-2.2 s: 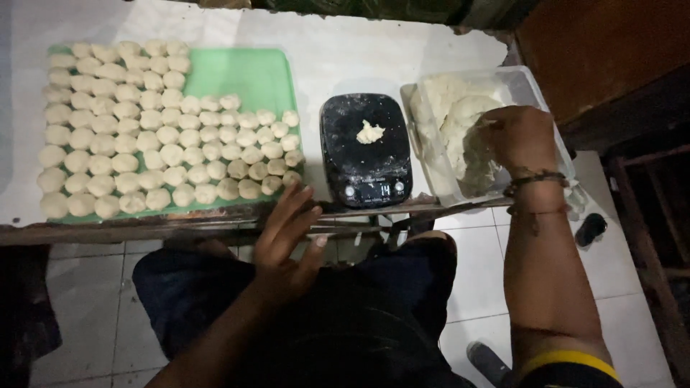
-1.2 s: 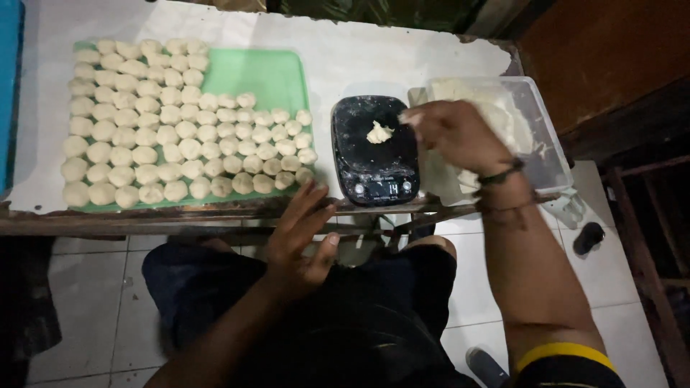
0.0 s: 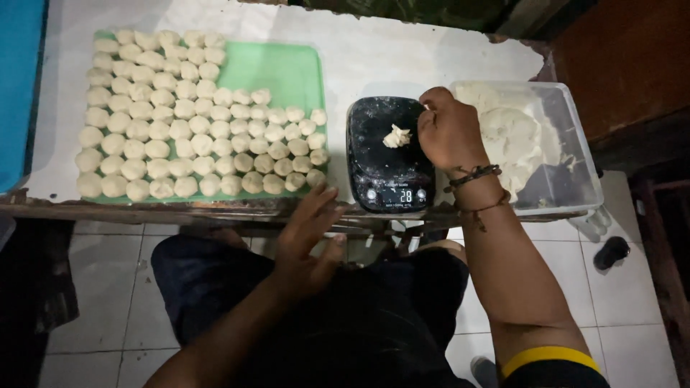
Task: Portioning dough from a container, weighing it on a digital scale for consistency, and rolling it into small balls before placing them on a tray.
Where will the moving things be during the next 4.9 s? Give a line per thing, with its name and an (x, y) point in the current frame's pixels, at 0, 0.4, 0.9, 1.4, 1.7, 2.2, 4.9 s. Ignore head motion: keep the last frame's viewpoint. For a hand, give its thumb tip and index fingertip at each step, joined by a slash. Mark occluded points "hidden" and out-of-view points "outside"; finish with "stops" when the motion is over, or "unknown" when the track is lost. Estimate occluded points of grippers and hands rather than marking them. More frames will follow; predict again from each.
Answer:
small dough portion: (397, 137) (397, 137) (397, 137) (391, 130) (404, 120) hidden hidden
left hand: (343, 236)/(343, 208) (378, 259)/(388, 240) (380, 237)/(387, 217) (380, 230)/(381, 211) (373, 216)/(374, 204) (291, 171)/(323, 177) (328, 257)/(303, 174)
right hand: (429, 108)/(423, 97) (405, 98)/(414, 84) (404, 108)/(405, 88) (388, 134)/(383, 119) (402, 120)/(403, 102) (317, 259)/(297, 202) (341, 244)/(309, 229)

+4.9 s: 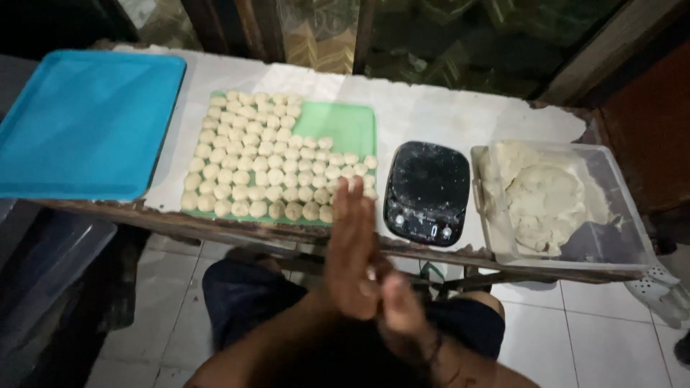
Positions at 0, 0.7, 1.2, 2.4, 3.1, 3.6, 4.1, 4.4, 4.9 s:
small dough portion: hidden hidden (336, 251) (346, 149) stops
left hand: (381, 274)/(367, 203) (417, 248)/(402, 232) (328, 258)/(317, 191) (339, 261)/(342, 220) (395, 273)/(401, 243) (399, 275)/(399, 247) (393, 272)/(394, 245) (391, 274)/(393, 246) (397, 277)/(399, 251)
right hand: (388, 274)/(358, 260) (422, 236)/(387, 238) (353, 260)/(338, 252) (404, 162)/(405, 148) (528, 229)/(540, 232) (541, 225)/(541, 222) (549, 198)/(563, 224) (527, 221)/(533, 226) (581, 217)/(561, 223)

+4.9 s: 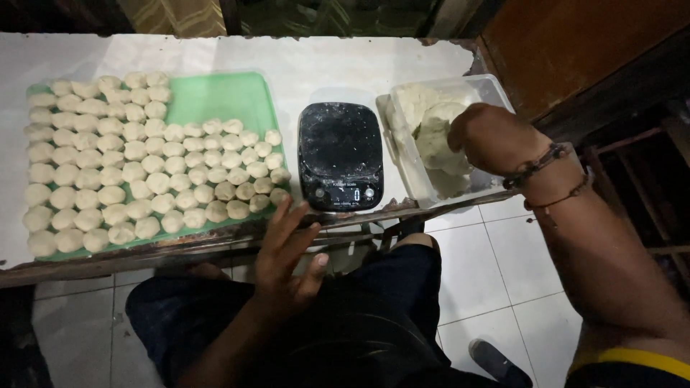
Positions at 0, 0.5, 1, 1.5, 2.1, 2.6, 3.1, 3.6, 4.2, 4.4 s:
small dough portion: hidden hidden hidden (415, 124) (340, 141) (340, 141) (341, 140) (341, 140) (339, 141) (334, 142)
right hand: (478, 145)/(463, 154) (442, 144)/(455, 148) (463, 145)/(459, 139) (419, 123)/(410, 112) (348, 143)/(348, 141) (355, 138)/(350, 134) (367, 132)/(358, 122) (383, 111)/(373, 109) (352, 132)/(343, 121) (334, 146)/(332, 140)

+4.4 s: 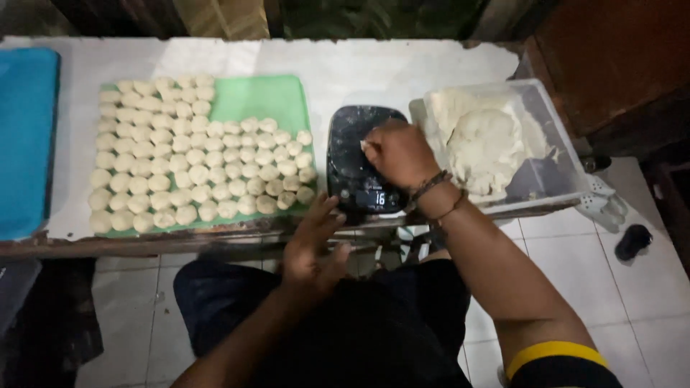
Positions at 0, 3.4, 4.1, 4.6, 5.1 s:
small dough portion: (365, 145) hidden (302, 119) (294, 118) (285, 116)
left hand: (347, 245)/(342, 218) (328, 190)/(317, 164) (230, 211)/(206, 148) (236, 252)/(222, 190) (249, 219)/(252, 181)
right hand: (365, 149)/(363, 144) outside (299, 128)/(299, 106) (296, 128)/(288, 129) (455, 146)/(457, 137)

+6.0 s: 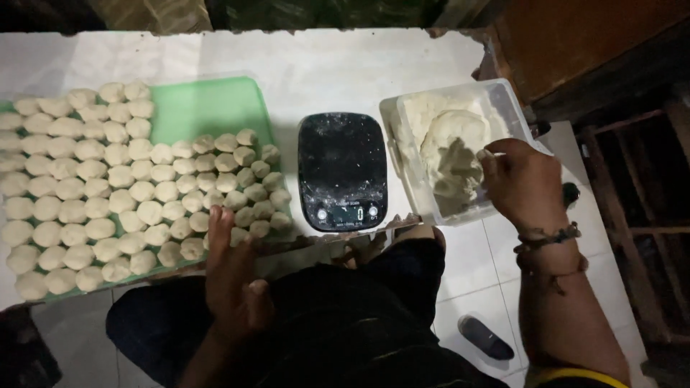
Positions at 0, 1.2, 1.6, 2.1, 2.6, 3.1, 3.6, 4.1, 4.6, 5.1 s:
small dough portion: hidden hidden (386, 149) (344, 153) (344, 153) (339, 156) stops
left hand: (256, 287)/(252, 239) (271, 280)/(260, 238) (280, 279)/(270, 239) (273, 272)/(256, 239) (285, 268)/(270, 234) (286, 265)/(271, 233) (286, 263)/(270, 232) (288, 265)/(272, 233) (287, 268)/(271, 237) (285, 268)/(268, 240)
right hand: (482, 162)/(477, 155) (515, 131)/(517, 129) (396, 162)/(383, 135) (351, 160)/(353, 159) (356, 162)/(348, 152) (348, 152)/(345, 146) (342, 155)/(341, 153) (350, 148)/(342, 149) (347, 152)/(340, 150) (356, 150)/(342, 144)

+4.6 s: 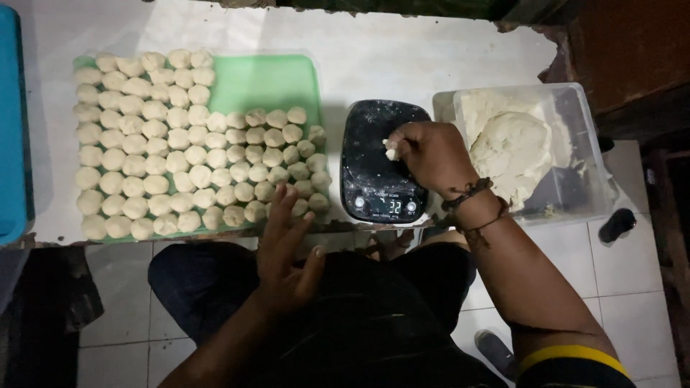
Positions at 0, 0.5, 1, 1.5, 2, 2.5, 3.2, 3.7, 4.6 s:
right hand: (397, 144)/(390, 141) (409, 143)/(395, 135) (431, 129)/(433, 121) (445, 140)/(441, 139) (551, 162)/(544, 156) (497, 195)/(510, 207) (402, 146)/(403, 145) (406, 157)/(396, 156) (414, 142)/(412, 137)

